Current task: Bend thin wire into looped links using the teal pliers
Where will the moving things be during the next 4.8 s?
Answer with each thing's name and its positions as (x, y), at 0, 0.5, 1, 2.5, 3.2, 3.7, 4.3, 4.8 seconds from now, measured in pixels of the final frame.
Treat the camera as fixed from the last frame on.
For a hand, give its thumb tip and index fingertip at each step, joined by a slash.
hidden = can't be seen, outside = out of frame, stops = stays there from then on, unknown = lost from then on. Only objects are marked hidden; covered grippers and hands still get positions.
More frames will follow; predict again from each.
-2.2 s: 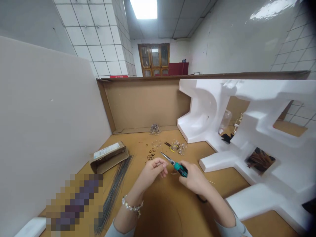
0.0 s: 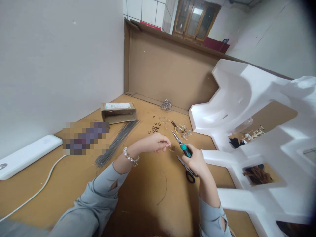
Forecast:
teal-handled pliers: (183, 147) (182, 147) (180, 147) (167, 163) (170, 165) stops
short thin wire: (173, 144) (173, 143) (170, 149) (161, 121) (184, 140) (208, 154) (198, 152) (191, 147)
left hand: (170, 146)/(170, 150) (169, 146)/(169, 151) (169, 147)/(166, 151) (156, 117)/(157, 118) (172, 133)/(172, 134) (172, 136)/(170, 138) (180, 143)/(178, 142) (192, 147)/(189, 147)
right hand: (184, 156)/(182, 151) (183, 155)/(183, 153) (181, 155)/(182, 154) (166, 165)/(169, 156) (193, 148)/(191, 143) (213, 142)/(212, 138) (204, 142)/(200, 141) (194, 145)/(191, 142)

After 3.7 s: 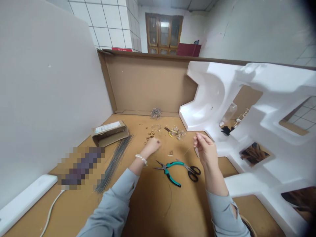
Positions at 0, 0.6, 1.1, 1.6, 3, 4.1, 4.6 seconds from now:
short thin wire: (197, 149) (188, 150) (180, 147) (182, 148) (179, 147) (185, 145) (186, 145)
left hand: (165, 142)/(163, 144) (174, 146)/(173, 145) (181, 147)/(179, 147) (181, 150)/(181, 152) (179, 154)/(180, 158) (183, 156)/(182, 157) (184, 157)/(183, 158)
right hand: (198, 137)/(197, 133) (191, 139)/(188, 139) (182, 144)/(180, 142) (184, 143)/(183, 144) (179, 146)/(179, 147) (186, 144)/(184, 143) (187, 144)/(185, 143)

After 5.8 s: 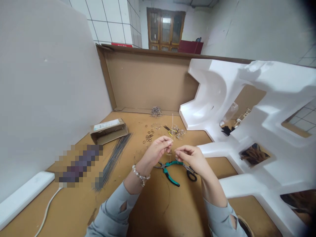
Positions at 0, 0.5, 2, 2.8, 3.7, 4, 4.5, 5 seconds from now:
short thin wire: (172, 137) (171, 138) (170, 136) (172, 136) (187, 142) (175, 155) (175, 153) (179, 156)
left hand: (171, 142)/(171, 143) (171, 141)/(170, 141) (171, 141)/(171, 141) (165, 136)/(164, 137) (161, 136)/(162, 137) (168, 141)/(169, 145) (165, 138)/(164, 143) (169, 143)/(164, 151)
right hand: (176, 152)/(176, 154) (173, 155)/(173, 156) (172, 154)/(172, 155) (176, 146)/(174, 142) (193, 140)/(188, 137) (188, 145)/(183, 146) (189, 142)/(184, 140) (188, 145)/(187, 147)

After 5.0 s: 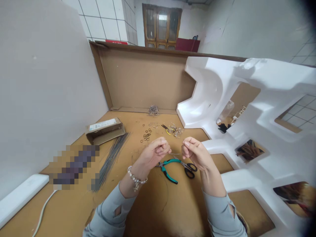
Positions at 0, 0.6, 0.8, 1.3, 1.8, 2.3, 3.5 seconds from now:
short thin wire: (176, 154) (184, 138) (182, 137) (190, 139) (191, 140) (190, 140) (209, 148)
left hand: (167, 141)/(161, 149) (160, 137)/(160, 136) (162, 139)/(162, 136) (167, 142)/(168, 141) (166, 140)/(166, 139) (162, 135)/(161, 132) (186, 163)/(186, 168)
right hand: (185, 143)/(184, 144) (201, 136)/(203, 134) (192, 139)/(194, 136) (200, 137)/(203, 138) (203, 139)/(206, 138) (199, 138)/(201, 137) (222, 139)/(228, 136)

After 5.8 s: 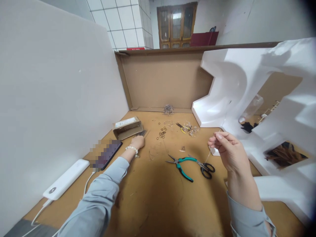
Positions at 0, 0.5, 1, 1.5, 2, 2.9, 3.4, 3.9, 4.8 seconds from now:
short thin wire: (209, 153) (208, 154) (197, 154) (186, 143) (183, 142) (204, 146) (202, 146) hidden hidden
long thin wire: hidden hidden (149, 148) (178, 129) (178, 128) (205, 144) (203, 144) (191, 144) (202, 142)
right hand: (217, 135)/(215, 135) (216, 135)/(214, 135) (200, 138)/(198, 139) (187, 146)/(185, 148) (183, 149)/(182, 150) (209, 137)/(207, 135) (206, 137)/(206, 138) (192, 144)/(193, 145) (208, 135)/(204, 135)

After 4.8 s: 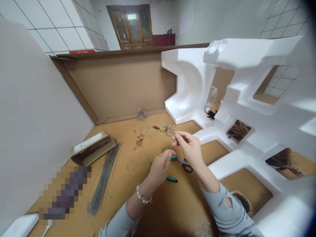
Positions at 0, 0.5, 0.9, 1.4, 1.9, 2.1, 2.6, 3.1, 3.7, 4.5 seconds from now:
teal-handled pliers: (169, 166) (169, 166) (169, 166) (161, 168) (160, 168) (164, 162) (168, 149) (164, 146) stops
long thin wire: (174, 142) (166, 145) (158, 144) (153, 144) (147, 145) (145, 145) (146, 141) (153, 143) (156, 141) (157, 142)
left hand: (171, 153)/(176, 157) (168, 151)/(170, 152) (159, 148)/(160, 151) (152, 144)/(155, 146) (146, 147)/(149, 147) (144, 147)/(147, 147) (144, 143)/(148, 142) (150, 147)/(155, 143) (150, 149)/(157, 143) (149, 150)/(157, 144)
right hand: (176, 134)/(173, 134) (168, 141)/(165, 143) (161, 146)/(158, 147) (169, 186)/(163, 164) (167, 179)/(163, 167) (167, 169)/(165, 164) (174, 162)/(163, 151) (170, 158)/(159, 150) (169, 158)/(160, 150) (168, 158)/(163, 151)

